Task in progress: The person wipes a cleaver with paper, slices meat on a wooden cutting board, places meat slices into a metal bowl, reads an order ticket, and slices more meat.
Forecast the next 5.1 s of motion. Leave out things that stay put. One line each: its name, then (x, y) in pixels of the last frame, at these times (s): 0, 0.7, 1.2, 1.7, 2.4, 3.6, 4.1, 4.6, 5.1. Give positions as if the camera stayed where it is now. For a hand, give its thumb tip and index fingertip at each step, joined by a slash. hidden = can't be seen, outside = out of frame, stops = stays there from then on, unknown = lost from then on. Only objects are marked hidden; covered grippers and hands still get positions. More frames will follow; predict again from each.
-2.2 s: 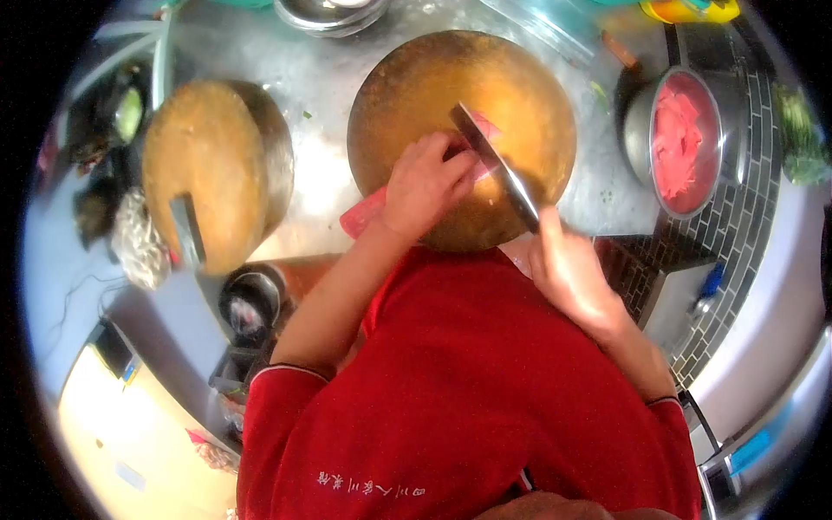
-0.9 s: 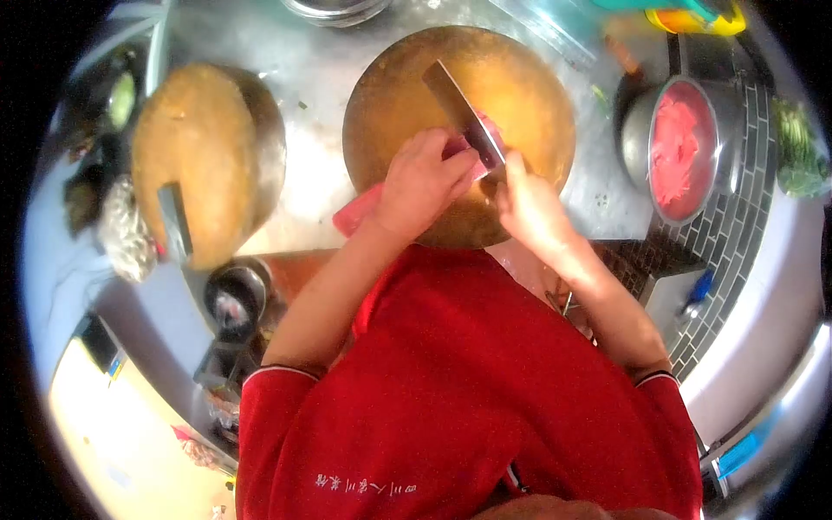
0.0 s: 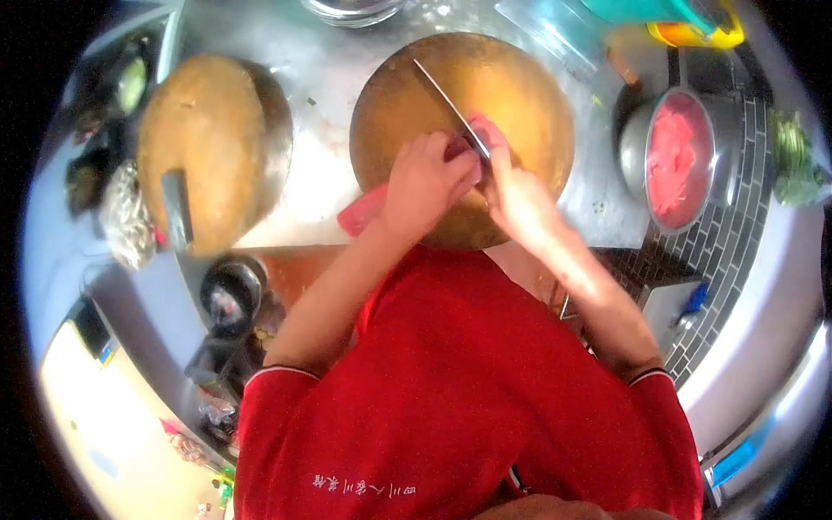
steel cleaver: (451, 108) (503, 180) (465, 124) (449, 114) (491, 163) (438, 113) (495, 177) (464, 135) (447, 122)
right hand: (494, 186)/(494, 153) (542, 255)/(545, 235) (513, 211)/(513, 183) (497, 188)/(495, 163) (538, 244)/(540, 218) (486, 183)/(487, 162) (541, 258)/(541, 234) (509, 217)/(511, 192) (494, 194)/(497, 170)

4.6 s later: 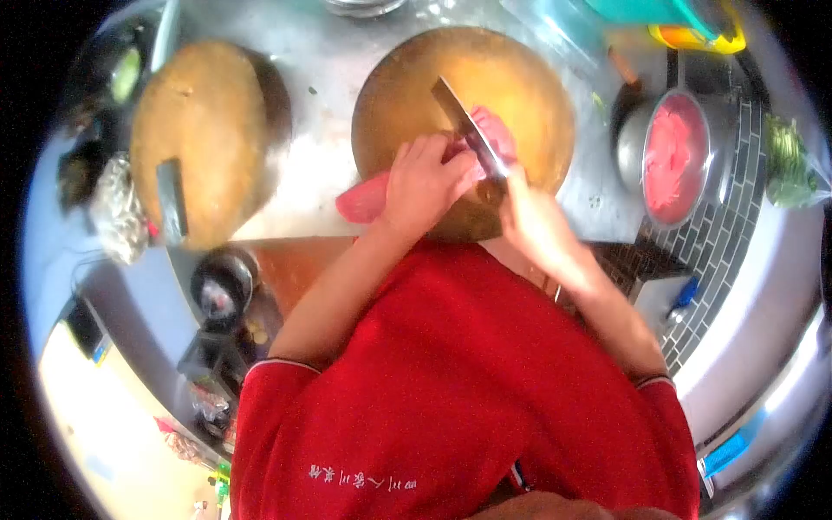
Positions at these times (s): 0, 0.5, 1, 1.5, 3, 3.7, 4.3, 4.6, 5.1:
steel cleaver: (471, 129) (453, 116) (499, 175) (465, 126) (480, 122) (509, 189) (562, 189) (554, 194) (646, 228)
long piece of raw meat: (374, 198) (375, 195) (372, 198) (371, 197) (369, 200) (371, 200) (456, 178) (460, 189) hidden
pile of raw meat slices: (494, 134) (494, 134) (494, 134) (494, 134) (494, 134) (494, 134) (494, 128) (497, 130) (605, 131)
left hand: (469, 177)/(472, 162) (469, 169)/(474, 153) (465, 171)/(466, 156) (468, 172)/(465, 156) (464, 171)/(464, 159) (461, 168)/(462, 156) (473, 156)/(466, 138) (523, 167)/(521, 116) (654, 203)/(673, 159)
right hand: (513, 211)/(516, 186) (498, 188)/(501, 164) (539, 254)/(540, 233) (506, 194)/(506, 176) (507, 180)/(514, 157) (543, 252)/(542, 227) (562, 248)/(573, 233) (547, 243)/(551, 217) (628, 265)/(637, 246)

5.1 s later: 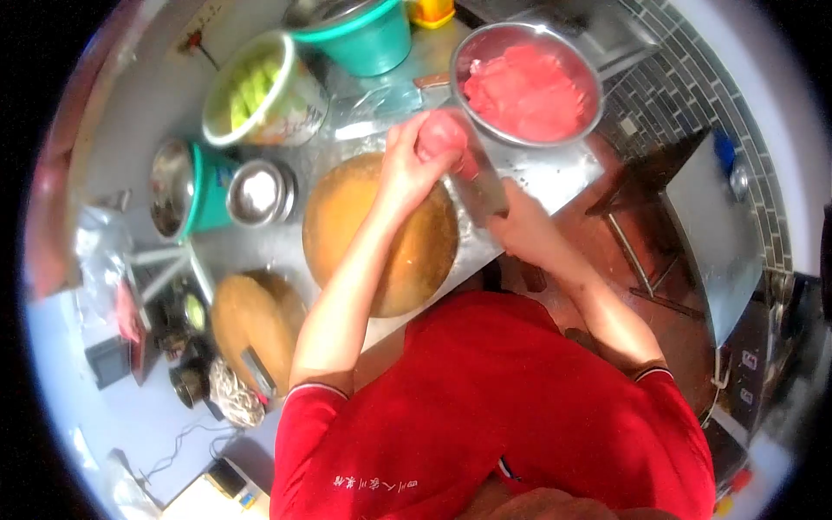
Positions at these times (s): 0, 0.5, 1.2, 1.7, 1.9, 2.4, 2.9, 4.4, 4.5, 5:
steel cleaver: (477, 175) (595, 173) (369, 242) (366, 267) (369, 269) (363, 258) (373, 266) (357, 260) (349, 251) (351, 236)
long piece of raw meat: hidden hidden (360, 266) (330, 309) stops
left hand: (454, 157)/(429, 117) (450, 102)/(438, 88) (358, 270)/(352, 262) (369, 270)/(363, 255) (369, 272)/(363, 255) (368, 269)/(362, 252) (368, 271)/(360, 254) (367, 267)/(361, 256) stops
right hand: (493, 216)/(496, 193) (595, 225)/(604, 209) (419, 263)/(411, 255) (414, 282)/(407, 277) (414, 281)/(409, 275) (404, 274)/(400, 266) (419, 286)/(413, 276) (403, 279)/(401, 272) (396, 274)/(394, 267) (399, 263)/(392, 254)

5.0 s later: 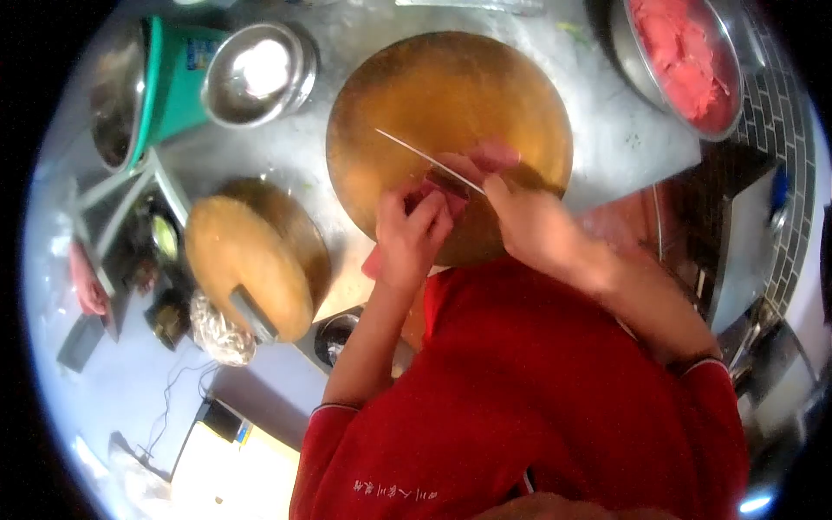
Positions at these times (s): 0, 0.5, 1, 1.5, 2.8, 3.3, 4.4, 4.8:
steel cleaver: (432, 162) (460, 224) (421, 162) (455, 216) (396, 172) (474, 228) (400, 178) (460, 219)
left hand: (442, 210)/(440, 196) (443, 216)/(442, 195) (442, 214)/(439, 194) (443, 213)/(440, 194) (437, 216)/(433, 198) (442, 213)/(436, 199) (437, 213)/(428, 204) (437, 217)/(427, 208)
right hand: (509, 222)/(502, 208) (533, 265)/(536, 258) (499, 218)/(489, 198) (529, 262)/(521, 247) (480, 213)/(469, 201) (553, 280)/(542, 266) (485, 228)/(471, 209) (539, 278)/(527, 258)

